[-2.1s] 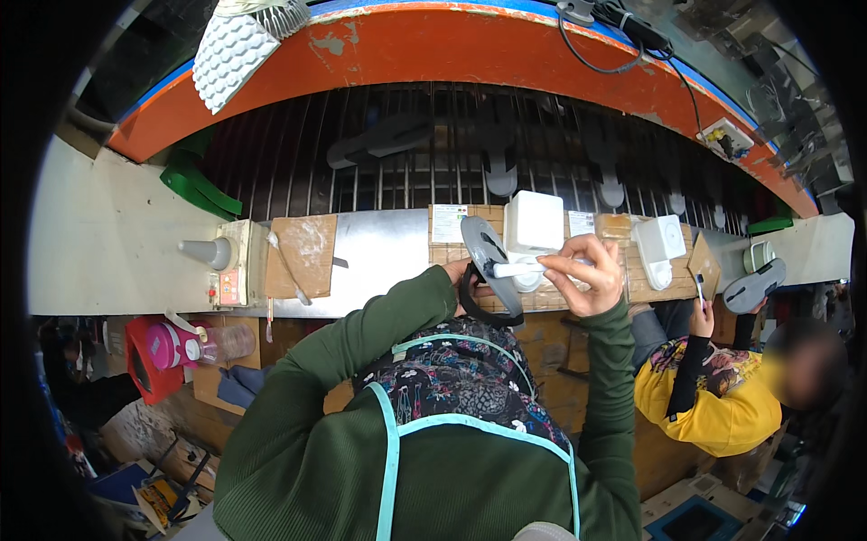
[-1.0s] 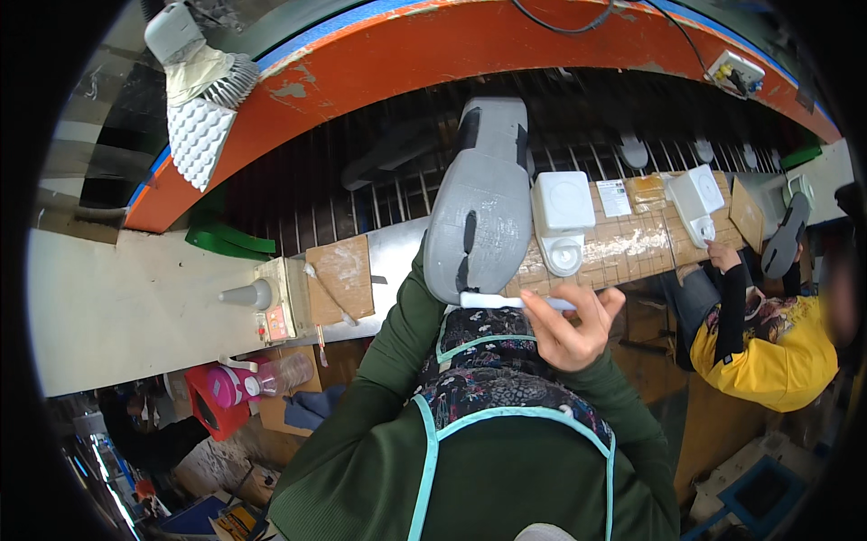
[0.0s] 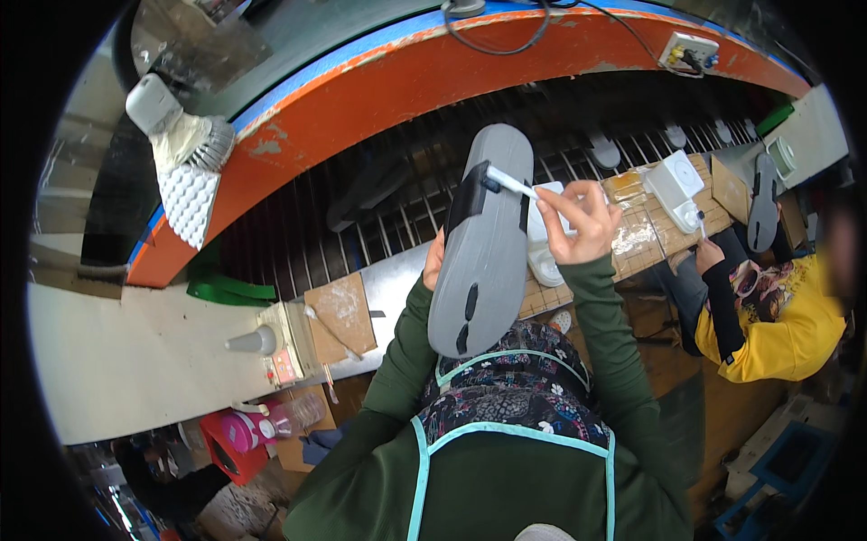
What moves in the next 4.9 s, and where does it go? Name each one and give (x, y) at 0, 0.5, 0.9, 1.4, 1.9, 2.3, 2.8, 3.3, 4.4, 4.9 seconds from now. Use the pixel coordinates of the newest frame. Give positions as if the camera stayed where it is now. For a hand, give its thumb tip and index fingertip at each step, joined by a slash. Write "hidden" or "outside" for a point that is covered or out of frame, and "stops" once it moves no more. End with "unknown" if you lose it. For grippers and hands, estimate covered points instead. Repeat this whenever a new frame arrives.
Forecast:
white-handled glue brush: (528, 192) (509, 237) (478, 265) (580, 234) (552, 220) (542, 215) (530, 210) (531, 207) (569, 231) (620, 222)
grey flip-flop with black strap: (481, 241) (454, 230) (410, 229) (296, 226) hidden hidden hidden hidden hidden hidden
left hand: (449, 272)/(479, 215) (418, 240)/(444, 227) (375, 222)/(395, 210) (263, 212)/(272, 202) (262, 138)/(271, 134) (321, 119)/(327, 119) (367, 131)/(370, 135) (366, 144)/(368, 147) (322, 181)/(321, 182) (330, 186)/(328, 188)
right hand: (541, 208)/(541, 191) (523, 243)/(521, 230) (499, 265)/(495, 249) (583, 252)/(582, 241) (554, 235)/(559, 227) (544, 230)/(548, 223) (529, 221)/(533, 215) (530, 221)/(535, 213) (573, 245)/(574, 239) (620, 233)/(619, 230)

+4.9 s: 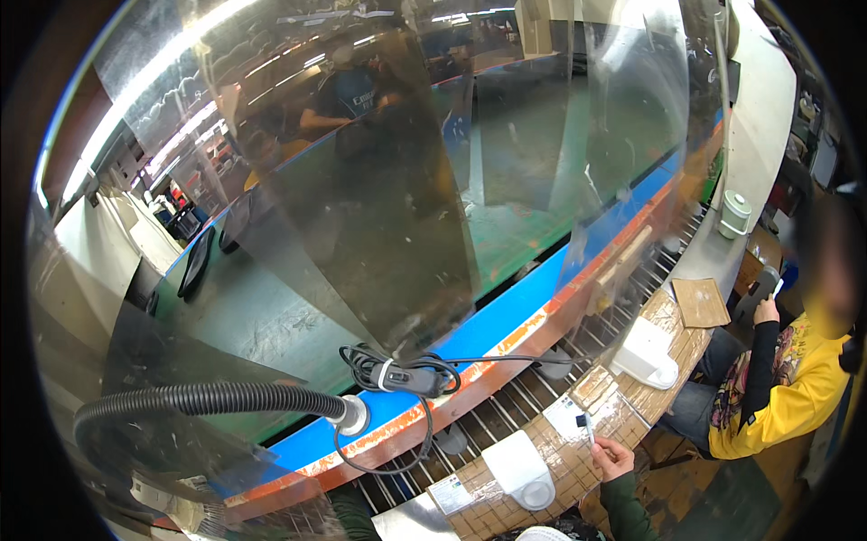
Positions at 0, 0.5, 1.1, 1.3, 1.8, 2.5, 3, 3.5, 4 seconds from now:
white-handled glue brush: (591, 434) (569, 427) (573, 424) (580, 425) (598, 445) (605, 500) (631, 489) (590, 500) (562, 490)
grey flip-flop with black strap: (451, 438) (451, 438) (451, 438) (451, 438) (451, 438) (423, 432) (430, 427) (416, 497) outside
left hand: (316, 444)/(314, 443) (322, 456)/(320, 455) (328, 463)/(324, 462) (329, 461)/(325, 459) (321, 444)/(317, 442) (434, 424)/(438, 421) (435, 411)/(435, 409) (400, 501)/(384, 482) (447, 539)/(439, 530)
right hand: (593, 447)/(592, 441) (573, 439)/(572, 433) (576, 438)/(576, 431) (583, 441)/(582, 434) (597, 461)/(596, 452) (601, 513)/(601, 503) (628, 501)/(628, 491) (596, 504)/(597, 497) (569, 494)/(571, 488)

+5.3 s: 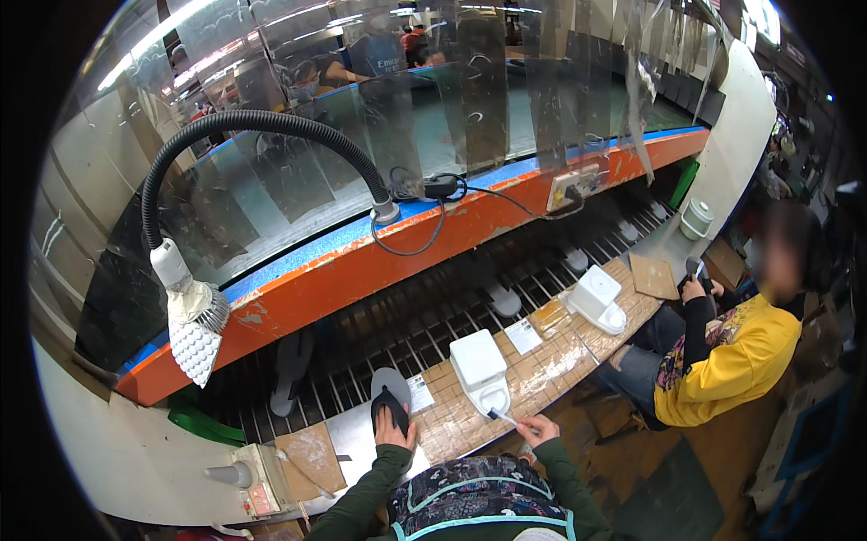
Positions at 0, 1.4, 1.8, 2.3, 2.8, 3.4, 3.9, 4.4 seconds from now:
white-handled glue brush: (509, 421) (524, 399) (525, 394) (514, 397) (520, 408) (506, 383) (497, 365) (518, 327)
grey flip-flop with black strap: (392, 410) (410, 388) (411, 389) (412, 392) (419, 386) (448, 383) (445, 406) (446, 410)
left hand: (414, 425)/(404, 404) (334, 439)/(363, 412) (339, 434)/(368, 408) (342, 431)/(368, 403) (345, 429)/(381, 400) (414, 406)/(446, 364) (438, 444)/(452, 392) (435, 448)/(460, 404)
right hand: (517, 427)/(518, 421) (534, 399)/(527, 395) (538, 394)/(530, 389) (524, 401)/(520, 397) (527, 409)/(526, 415) (516, 394)/(515, 379) (505, 378)/(503, 362) (526, 338)/(523, 321)

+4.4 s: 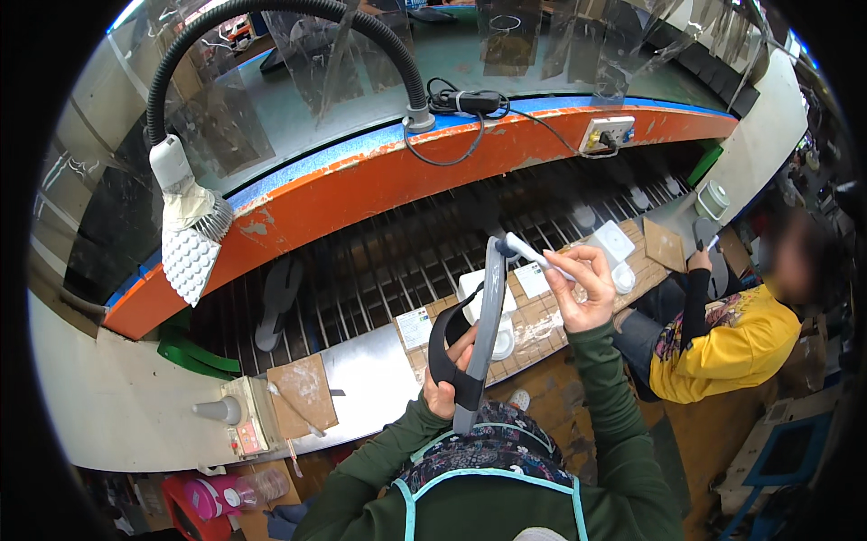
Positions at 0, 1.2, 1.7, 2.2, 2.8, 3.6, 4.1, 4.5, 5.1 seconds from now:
white-handled glue brush: (542, 261) (540, 278) (533, 276) (530, 282) (522, 296) (502, 309) (512, 338) (520, 365) (525, 354)
grey flip-flop with black strap: (478, 333) (475, 327) (474, 321) (477, 316) (473, 315) (466, 322) (470, 322) (472, 316) (490, 326)
left hand: (441, 385)/(471, 338) (439, 360)/(470, 316) (434, 336)/(469, 300) (437, 327)/(470, 291) (427, 320)/(466, 282) (400, 316)/(463, 297) (405, 306)/(467, 295) (417, 304)/(465, 286) (457, 325)/(482, 292)
right hand: (549, 273)/(548, 254) (549, 287)/(547, 268) (543, 286)/(538, 268) (540, 291)/(533, 273) (535, 304)/(525, 287) (517, 314)/(510, 300) (532, 336)/(522, 321) (524, 374)/(522, 358) (531, 364)/(533, 350)

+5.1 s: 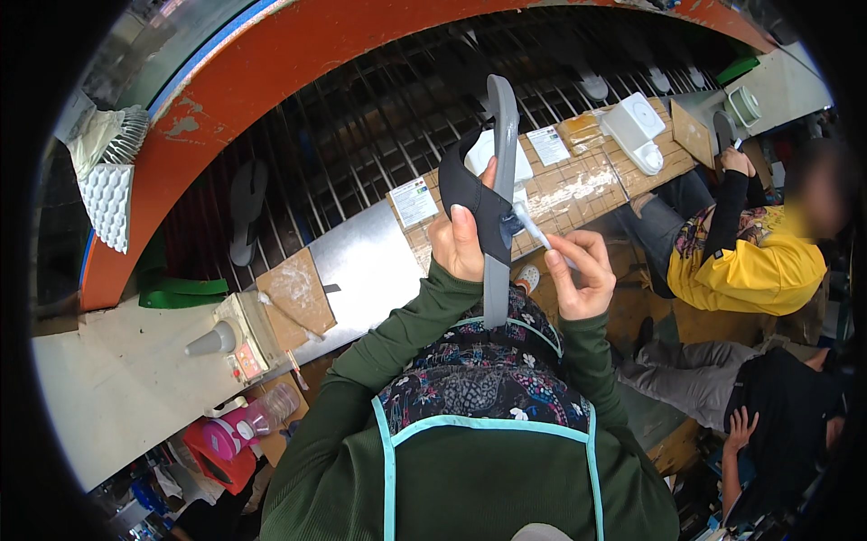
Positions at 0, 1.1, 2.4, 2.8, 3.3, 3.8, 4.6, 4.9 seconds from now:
white-handled glue brush: (540, 238) (542, 236) (516, 277) (537, 232) (528, 229) (544, 263) (537, 232) (543, 227)
grey flip-flop with black strap: (496, 202) (489, 193) (484, 193) (404, 236) (385, 224) (439, 178) (458, 183) (472, 180)
left hand: (451, 202)/(484, 158) (446, 191)/(482, 157) (402, 174)/(488, 167) (395, 281)/(380, 216) (414, 258)/(364, 197) (480, 271)/(419, 155) (486, 291)/(450, 160) (487, 291)/(465, 155)
right hand: (547, 251)/(550, 234) (552, 248)/(552, 227) (542, 270)/(534, 253) (545, 240)/(545, 233) (537, 235)/(536, 230) (553, 272)/(550, 255) (554, 245)/(548, 225) (557, 241)/(554, 218)

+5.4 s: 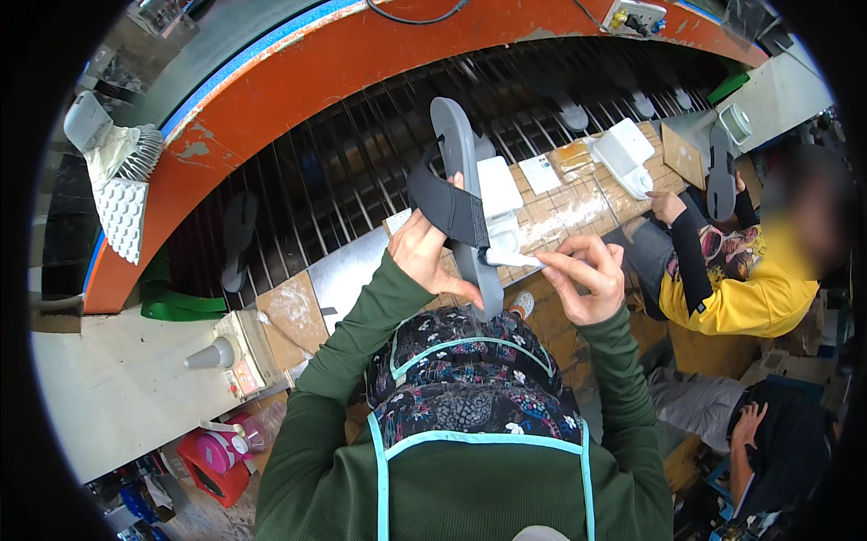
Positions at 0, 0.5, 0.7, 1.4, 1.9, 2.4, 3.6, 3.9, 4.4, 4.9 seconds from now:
white-handled glue brush: (531, 261) (533, 266) (531, 267) (521, 254) (512, 231) (508, 220) (488, 210) (491, 202) (495, 201) (503, 214)
grey flip-flop with black strap: (463, 208) (461, 202) (459, 199) (454, 206) (442, 193) (442, 190) (457, 231) (470, 243) (482, 260) (485, 264)
left hand: (475, 311)/(456, 181) (474, 298)/(454, 170) (473, 291)/(451, 163) (467, 254)/(443, 169) (451, 234)/(422, 154) (454, 222)/(425, 154) (413, 191)/(458, 222) (418, 192)/(475, 225) (421, 191)/(497, 228) (422, 190)/(493, 225)
right hand: (546, 272)/(541, 252) (549, 276)/(543, 257) (550, 277)/(543, 259) (538, 264)/(533, 245) (529, 242)/(523, 225) (530, 231)/(521, 213) (512, 216)/(496, 199) (519, 207)/(502, 191) (521, 206)/(504, 190) (528, 216)/(510, 203)

